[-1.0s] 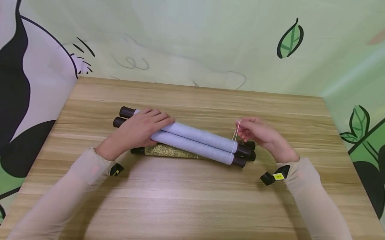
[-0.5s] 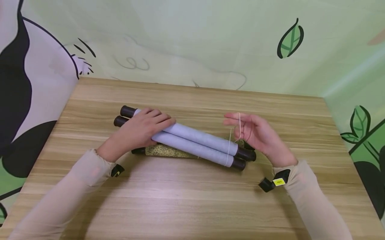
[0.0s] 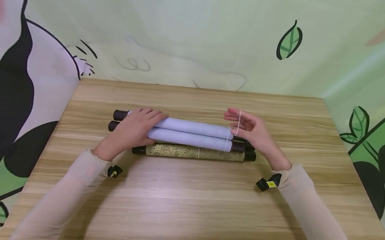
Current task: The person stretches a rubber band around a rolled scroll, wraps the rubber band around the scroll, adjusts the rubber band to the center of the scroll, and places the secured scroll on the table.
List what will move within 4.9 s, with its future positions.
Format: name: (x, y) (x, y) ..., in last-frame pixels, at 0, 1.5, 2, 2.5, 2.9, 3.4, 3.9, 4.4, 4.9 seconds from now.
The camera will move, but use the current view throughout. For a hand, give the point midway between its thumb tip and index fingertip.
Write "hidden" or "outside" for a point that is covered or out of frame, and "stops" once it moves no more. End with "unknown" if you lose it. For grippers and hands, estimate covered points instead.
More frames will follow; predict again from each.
pale blue rolled scroll with black ends: (177, 133) (182, 130) (182, 138) (179, 132) (171, 132) (170, 134) (172, 136) (177, 138) (170, 133)
white rubber band: (233, 131) (232, 127) (235, 143) (231, 141) (227, 139) (226, 145) (233, 145) (232, 145) (223, 142)
right hand: (224, 120) (226, 121) (234, 128) unknown

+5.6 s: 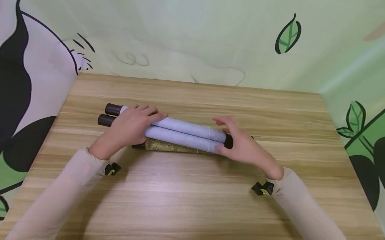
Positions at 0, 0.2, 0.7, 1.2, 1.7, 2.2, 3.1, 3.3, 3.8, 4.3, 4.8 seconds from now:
pale blue rolled scroll with black ends: (168, 130) (169, 127) (185, 127) (193, 122) (198, 124) (199, 124) (194, 123) (197, 124) (193, 118) (189, 116) (193, 115)
white rubber band: (209, 139) (212, 132) (226, 130) hidden hidden hidden (205, 123) (206, 126) (201, 119) (195, 116) (197, 116)
left hand: (157, 123) (158, 124) (165, 124) (172, 122) (176, 123) (177, 124) (174, 123) (175, 123) (173, 119) (168, 117) (170, 117)
right hand: (209, 132) (208, 134) (216, 130) (212, 127) (204, 127) (202, 127) (202, 125) (200, 124) (208, 121) (221, 119) (222, 118)

